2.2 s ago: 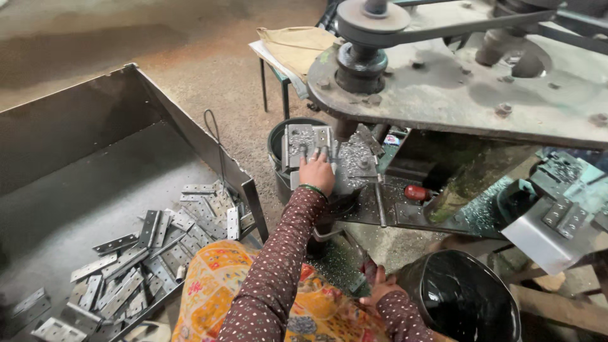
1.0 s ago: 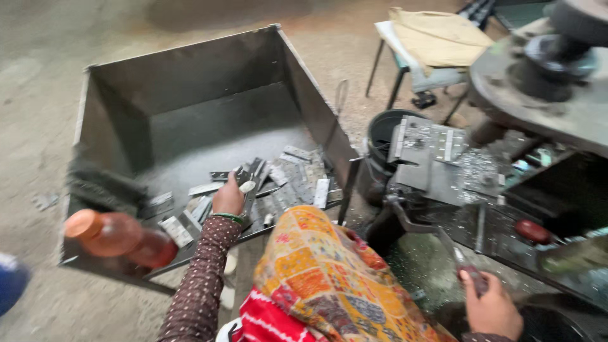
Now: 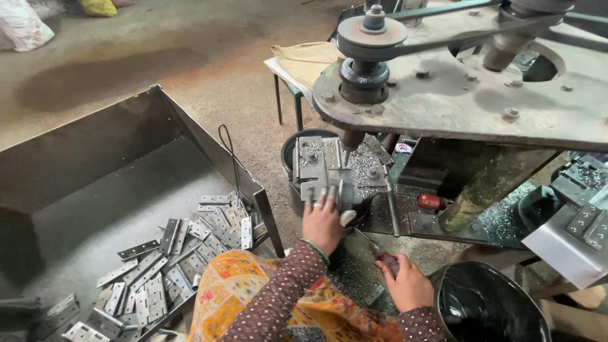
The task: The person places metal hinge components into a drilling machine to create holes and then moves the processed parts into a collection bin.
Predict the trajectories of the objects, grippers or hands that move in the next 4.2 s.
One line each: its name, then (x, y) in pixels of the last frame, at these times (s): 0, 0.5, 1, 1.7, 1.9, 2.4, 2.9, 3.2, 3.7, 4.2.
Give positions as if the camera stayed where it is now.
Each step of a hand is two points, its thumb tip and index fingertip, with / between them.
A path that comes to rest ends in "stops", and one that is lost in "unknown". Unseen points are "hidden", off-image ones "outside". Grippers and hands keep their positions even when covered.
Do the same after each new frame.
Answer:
drill feed lever with dark red grip: (388, 263) (387, 277) (387, 272) (384, 281) (384, 270) (384, 273) (387, 264) (385, 265) (385, 265) (383, 274)
steel butt hinge: (340, 186) (341, 171) (341, 163) (336, 155) (333, 153) (331, 150) hidden hidden hidden hidden
left hand: (337, 215)/(335, 196) (344, 188)/(338, 177) (344, 184)/(340, 184) (336, 181)/(334, 182) (337, 181)/(334, 184) (335, 180)/(333, 181) (343, 202)/(343, 190) (330, 183)/(329, 176) (342, 215)/(335, 202) (344, 195)/(338, 192)
right hand: (380, 263)/(397, 256) (382, 286)/(401, 274) (383, 294)/(401, 274) (379, 311)/(399, 277) (380, 299)/(401, 277) (383, 296)/(401, 275) (385, 279)/(404, 267) (383, 283)/(402, 269) (385, 282)/(402, 268) (378, 299)/(400, 281)

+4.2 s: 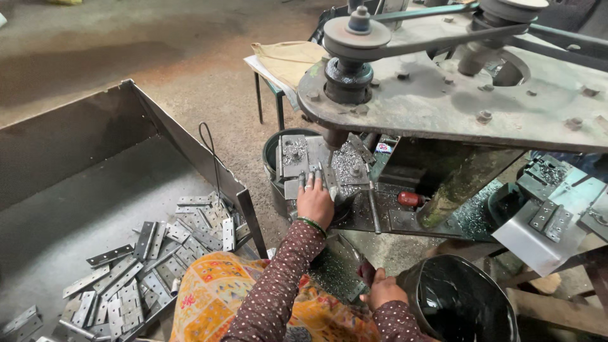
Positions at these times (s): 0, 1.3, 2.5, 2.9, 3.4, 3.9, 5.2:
drill feed lever with dark red grip: (367, 273) (369, 266) (385, 264) (382, 268) (383, 269) (374, 269) (369, 265)
steel butt hinge: (326, 180) (319, 160) (318, 154) stops
steel butt hinge: hidden hidden (126, 312) (122, 306) (129, 303) (147, 245) (324, 184)
left hand: (329, 195)/(323, 193) (320, 185)/(319, 187) (171, 247)/(163, 243) (143, 311)/(136, 309) (151, 309)/(137, 298) (163, 265)/(147, 255) (338, 202)/(327, 198)
right hand: (363, 297)/(384, 279) (367, 295)/(385, 276) (374, 273)/(390, 254) (370, 272)/(387, 258) (372, 274)/(390, 258) (365, 274)/(383, 259) (362, 275)/(379, 256)

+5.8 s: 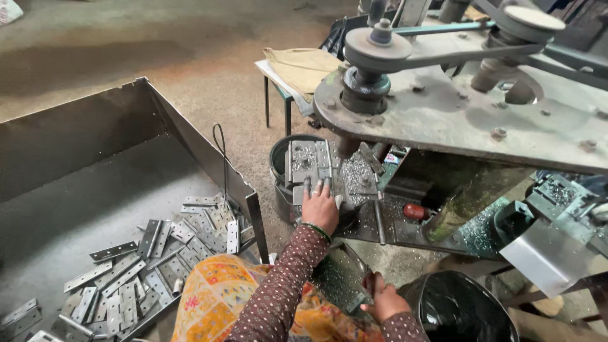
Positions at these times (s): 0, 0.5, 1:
steel butt hinge: (328, 181) (328, 170) (330, 166)
left hand: (333, 203)/(329, 199) (335, 192)/(329, 194) (336, 188)/(330, 189)

